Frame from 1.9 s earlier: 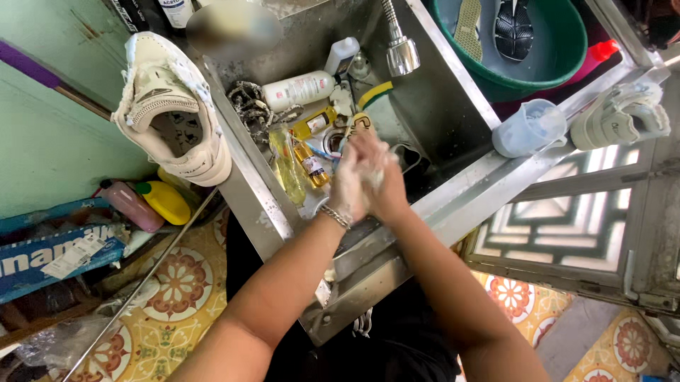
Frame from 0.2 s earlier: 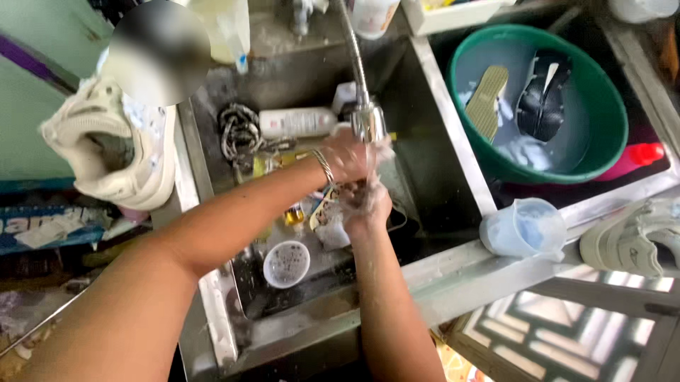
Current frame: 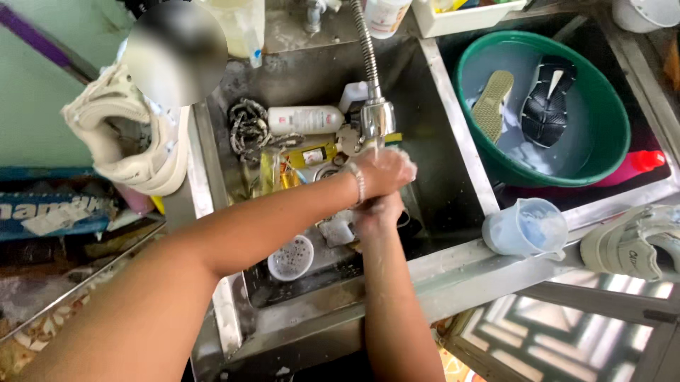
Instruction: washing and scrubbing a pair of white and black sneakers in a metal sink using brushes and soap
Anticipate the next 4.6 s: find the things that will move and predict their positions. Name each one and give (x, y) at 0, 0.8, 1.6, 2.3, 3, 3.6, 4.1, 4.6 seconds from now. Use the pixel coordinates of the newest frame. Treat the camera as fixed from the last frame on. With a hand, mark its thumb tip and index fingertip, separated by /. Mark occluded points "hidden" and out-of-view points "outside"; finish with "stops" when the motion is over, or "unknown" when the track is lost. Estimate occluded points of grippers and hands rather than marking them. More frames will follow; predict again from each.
bundle of off-white shoelaces: hidden hidden hidden hidden hidden (324, 197) (304, 231) hidden
left hand: (400, 164)/(397, 161) (301, 168)/(310, 189) (340, 199)/(351, 193) (314, 176)/(334, 177) (304, 171)/(329, 172) (318, 183)/(334, 185) (317, 181)/(339, 186) (317, 192)/(338, 190)
right hand: (384, 180)/(377, 178) (388, 160)/(373, 173) (293, 193)/(302, 156) (274, 202)/(276, 167) (280, 208)/(285, 164) (291, 183)/(304, 148) (279, 216)/(286, 172) (274, 204)/(290, 166)

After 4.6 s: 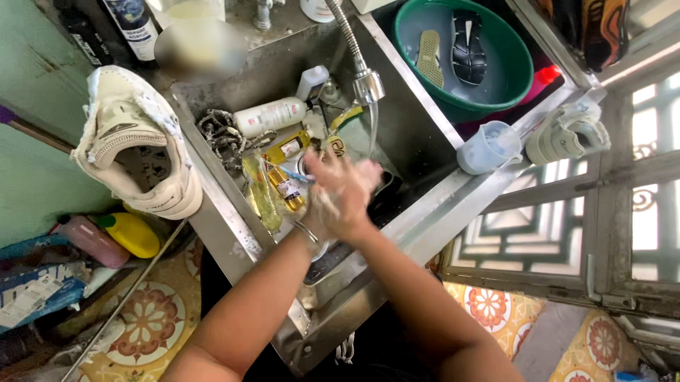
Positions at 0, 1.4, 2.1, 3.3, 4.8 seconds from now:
bundle of off-white shoelaces: hidden (358, 149) hidden (377, 141) hidden
left hand: (332, 172)/(349, 165) (290, 143)/(310, 128) (385, 132)/(385, 137) (345, 127)/(362, 125) (365, 124)/(370, 139)
right hand: (311, 190)/(313, 154) (381, 134)/(360, 123) (380, 136)/(368, 146) (398, 121)/(375, 140) (392, 124)/(369, 123)

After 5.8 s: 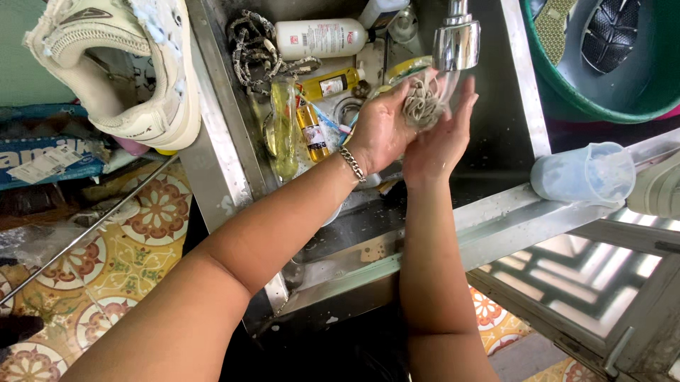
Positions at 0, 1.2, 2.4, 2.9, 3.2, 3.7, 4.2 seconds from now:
left hand: (404, 87)/(422, 78) (377, 65)/(400, 63) (357, 91)/(390, 92) (366, 111)/(391, 99) (352, 118)/(369, 106) (350, 123)/(378, 123) (336, 101)/(369, 103)
right hand: (464, 97)/(458, 81) (433, 96)/(428, 81) (338, 128)/(341, 97) (325, 122)/(343, 65) (311, 138)/(323, 83) (335, 132)/(349, 75) (321, 147)/(331, 96)

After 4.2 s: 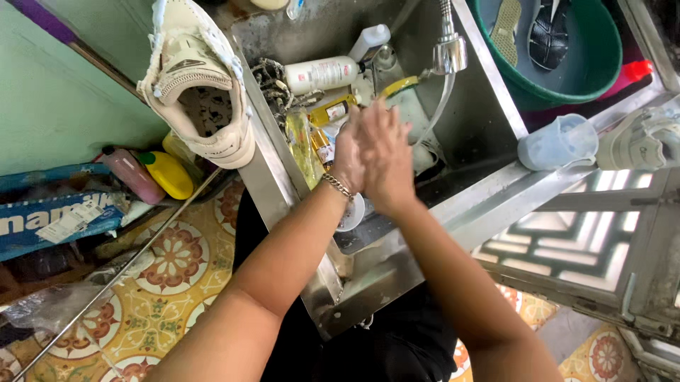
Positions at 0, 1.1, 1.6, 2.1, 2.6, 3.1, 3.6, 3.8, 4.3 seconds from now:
bundle of off-white shoelaces: hidden hidden hidden (386, 132) hidden hidden hidden hidden (416, 135)
left hand: (362, 112)/(388, 109) (371, 117)/(396, 117) (387, 144)/(382, 134) (375, 130)/(392, 132) (368, 128)/(385, 128) (385, 138)/(400, 135) (376, 133)/(386, 123) (359, 127)/(376, 125) (432, 98)/(426, 76)
right hand: (366, 142)/(368, 103) (369, 136)/(375, 99) (350, 155)/(354, 111) (374, 122)/(387, 79) (382, 135)/(385, 97) (355, 160)/(355, 122) (370, 142)/(371, 102) (382, 145)/(376, 105) (408, 119)/(402, 110)

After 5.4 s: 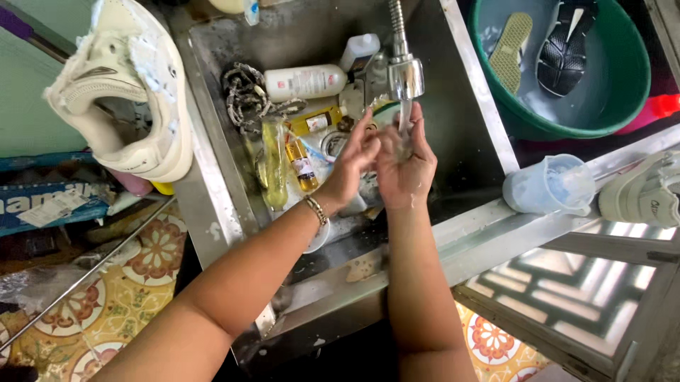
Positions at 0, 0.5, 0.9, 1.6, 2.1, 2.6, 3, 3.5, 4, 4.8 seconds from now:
bundle of off-white shoelaces: (402, 149) (395, 147) (399, 133) (406, 137) (402, 135) (372, 127) (357, 120) (350, 127) (367, 136) (392, 149)
left hand: (378, 142)/(371, 112) (370, 115)/(388, 121) (365, 112)/(376, 96) (410, 153)/(401, 100) (387, 143)/(392, 108) (368, 102)/(384, 123) (322, 90)/(359, 94) (327, 91)/(372, 95) (401, 136)/(402, 100) (369, 123)/(381, 146)
right hand: (417, 126)/(409, 113) (430, 110)/(402, 135) (443, 130)/(407, 102) (447, 125)/(424, 97) (445, 126)/(419, 101) (448, 122)/(417, 95) (432, 113)/(404, 97) (427, 113)/(399, 103) (412, 125)/(400, 113) (442, 121)/(401, 141)

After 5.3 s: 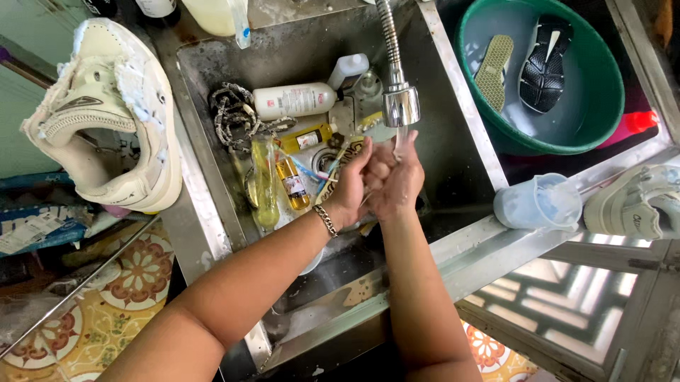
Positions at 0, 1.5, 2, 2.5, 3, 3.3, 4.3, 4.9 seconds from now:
white sneaker with black stripes: (342, 170) (342, 170) (380, 186) (379, 197) (390, 183) (389, 177) (400, 165) (378, 169)
left hand: (366, 141)/(385, 162) (319, 122)/(326, 119) (346, 193)/(351, 152) (357, 221)/(359, 160) (357, 194)/(367, 139) (356, 184)/(370, 136) (360, 185)/(372, 150) (360, 163)/(362, 156)
right hand: (414, 135)/(393, 163) (363, 188)/(367, 189) (393, 171)/(401, 161) (385, 181)/(390, 173) (399, 175)/(398, 176) (400, 173)/(403, 171) (421, 164)/(416, 166) (415, 158)/(406, 163)

